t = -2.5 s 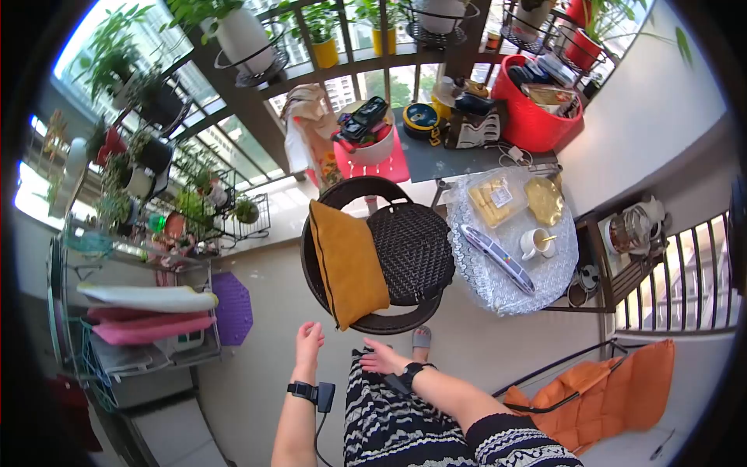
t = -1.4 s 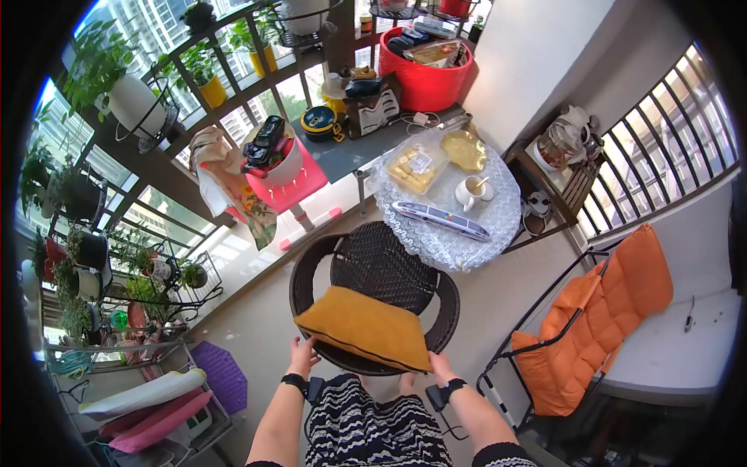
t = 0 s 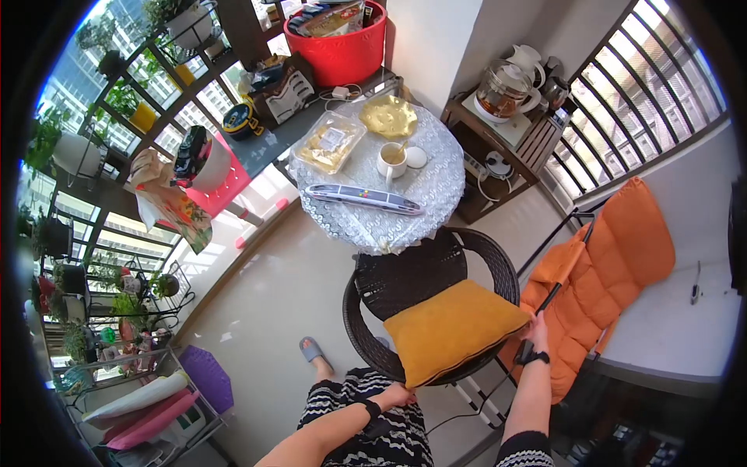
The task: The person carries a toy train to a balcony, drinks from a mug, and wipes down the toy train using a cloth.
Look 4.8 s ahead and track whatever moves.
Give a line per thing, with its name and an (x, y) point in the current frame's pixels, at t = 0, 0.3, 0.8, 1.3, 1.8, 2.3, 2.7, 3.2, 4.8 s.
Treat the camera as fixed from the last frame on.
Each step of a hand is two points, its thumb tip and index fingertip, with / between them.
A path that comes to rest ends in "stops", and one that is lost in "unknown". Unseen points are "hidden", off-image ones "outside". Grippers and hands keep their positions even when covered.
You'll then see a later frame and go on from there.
white toy train: (364, 198) (364, 198) (364, 198) (364, 198) (364, 198) (356, 201) (273, 199) (186, 332) hidden
left hand: (414, 386)/(413, 393) (377, 376)/(378, 381) (270, 366)/(276, 366) (215, 344)/(220, 345) (219, 324)/(225, 327) (223, 292)/(229, 294) (219, 292)/(224, 293) (188, 351)/(178, 350) unknown
right hand: (536, 312)/(521, 313) (465, 376)/(463, 372) (496, 359)/(492, 360) (345, 284)/(347, 268) (354, 203)/(353, 178) (351, 200)/(353, 186) (270, 213)/(273, 196) (193, 350)/(187, 332) unknown

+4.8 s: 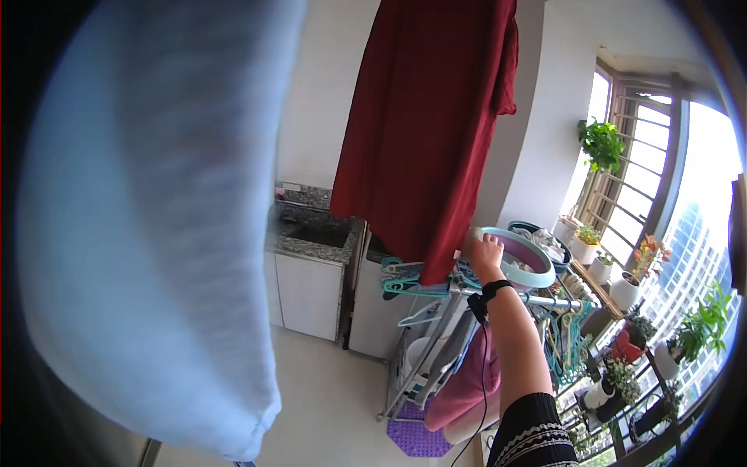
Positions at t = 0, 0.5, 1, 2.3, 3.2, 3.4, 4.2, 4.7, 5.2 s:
white toy train: hidden hidden hidden outside outside outside (422, 426) (423, 434) (417, 448)
gray-green cloth: hidden (518, 263) hidden hidden hidden hidden outside outside outside

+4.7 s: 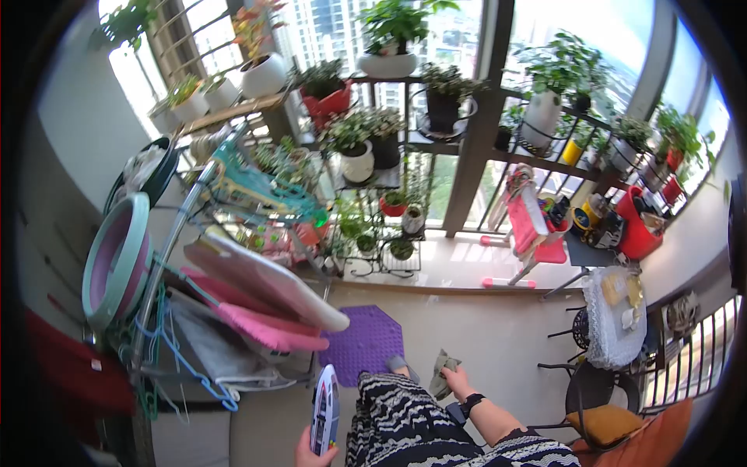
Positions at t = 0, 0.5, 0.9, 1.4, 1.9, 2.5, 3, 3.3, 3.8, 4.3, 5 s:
white toy train: (324, 414) (346, 405) (425, 407) (530, 382) (543, 383) (524, 404) (526, 443) (543, 431) (544, 423) (547, 431) (575, 422)
gray-green cloth: (442, 374) (447, 380) (495, 390) (574, 408) (558, 413) (575, 434) (584, 431) (578, 432) (576, 433) (576, 438) (575, 438)
left hand: (337, 446)/(318, 423) (344, 424)/(334, 415) (435, 432)/(420, 410) (540, 403)/(521, 382) (553, 403)/(536, 383) (532, 425)/(517, 404) (536, 455)/(520, 439) (551, 448)/(535, 430) (553, 441)/(538, 423) (557, 445)/(541, 429) (579, 439)/(569, 421)
right hand: (443, 367)/(444, 364) (448, 372)/(448, 369) (497, 384)/(497, 381) (574, 398)/(572, 396) (560, 405)/(558, 404) (576, 427)/(578, 424) (580, 435)/(592, 427) (576, 435)/(583, 430) stops

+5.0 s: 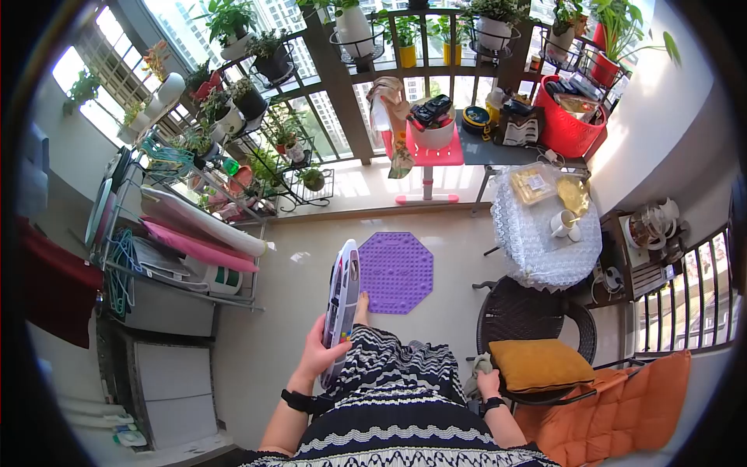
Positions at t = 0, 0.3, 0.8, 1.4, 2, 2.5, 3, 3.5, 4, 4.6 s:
white toy train: (341, 312) (336, 290) (352, 180) (331, 74) (337, 34) (359, 30) (374, 35) (376, 46) (369, 33) (345, 36)
gray-green cloth: (477, 374) (478, 372) (442, 275) (370, 115) (334, 45) (335, 3) (339, 12) (349, 13) (332, 23) (330, 34)
left hand: (351, 341)/(338, 310) (344, 320)/(333, 289) (343, 214)/(344, 193) (326, 96)/(332, 82) (335, 54)/(329, 47) (341, 55)/(348, 44) (336, 70)/(338, 52) (341, 89)/(351, 71) (316, 65)/(347, 69) (306, 58)/(334, 67)
right hand: (478, 369)/(491, 368) (479, 368)/(492, 368) (477, 341)/(478, 344) (380, 110)/(387, 103) (328, 44)/(350, 30) outside (347, 9)/(361, 11) (363, 9)/(365, 16) (360, 7)/(356, 17) (362, 20)/(345, 26)

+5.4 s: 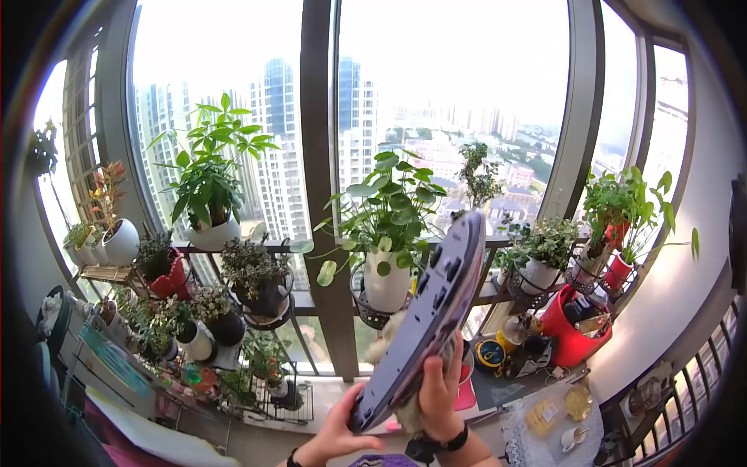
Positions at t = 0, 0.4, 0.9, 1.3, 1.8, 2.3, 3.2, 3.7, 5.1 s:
white toy train: (423, 322) (448, 357) (413, 361) (426, 343) (378, 324) (394, 343) (378, 315) (410, 348) (417, 327)
gray-green cloth: (403, 362) (449, 332) (392, 406) (397, 383) (376, 387) (442, 325) (398, 385) (387, 369) (399, 364)
left hand: (380, 435)/(367, 379) (411, 448)/(399, 407) (387, 449)/(378, 410) (408, 444)/(393, 406) (382, 430)/(365, 399) (392, 446)/(378, 408) (386, 421)/(363, 386) (393, 454)/(400, 417) (404, 425)/(378, 374)
right hand: (429, 357)/(448, 322) (493, 355)/(497, 306) (395, 419)/(434, 369) (418, 394)/(443, 345) (367, 383)/(399, 330) (421, 346)/(443, 281) (383, 382)/(407, 335) (441, 384)/(426, 329) (448, 354)/(434, 318)

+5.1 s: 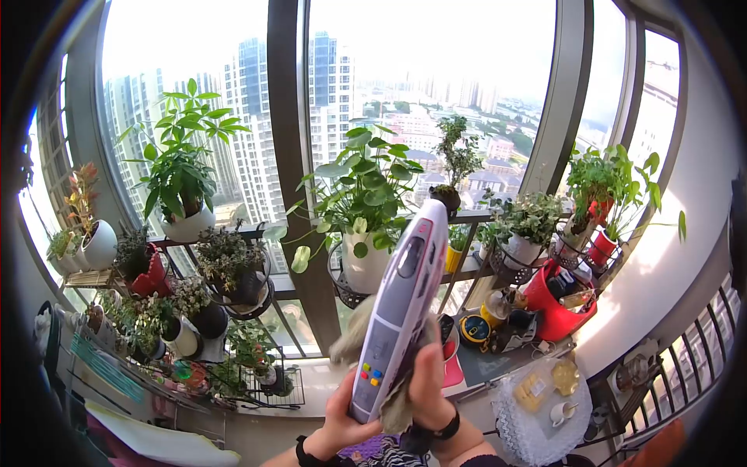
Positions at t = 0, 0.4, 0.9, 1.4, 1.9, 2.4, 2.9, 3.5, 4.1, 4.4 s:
white toy train: (397, 313) (351, 282) (300, 279) (383, 304) (422, 315) (414, 315) (363, 316) (367, 339) (359, 322) (362, 337)
gray-green cloth: (379, 356) (379, 380) (361, 369) (388, 348) (436, 350) (378, 342) (390, 366) (401, 368) (377, 375) (385, 386)
left hand: (390, 415)/(360, 364) (365, 401)/(324, 353) (353, 394)/(319, 344) (372, 397)/(349, 347) (400, 409)/(382, 371) (405, 423)/(364, 359) (393, 415)/(367, 362) (396, 421)/(374, 376) (376, 411)/(342, 353) (382, 424)/(341, 366)
right hand: (429, 345)/(414, 305) (380, 384)/(395, 323) (358, 387)/(367, 331) (386, 338)/(412, 295) (412, 356)/(464, 292) (396, 374)/(418, 311) (352, 384)/(398, 320) (368, 381)/(397, 328) (359, 379)/(390, 335) (363, 390)/(385, 344)

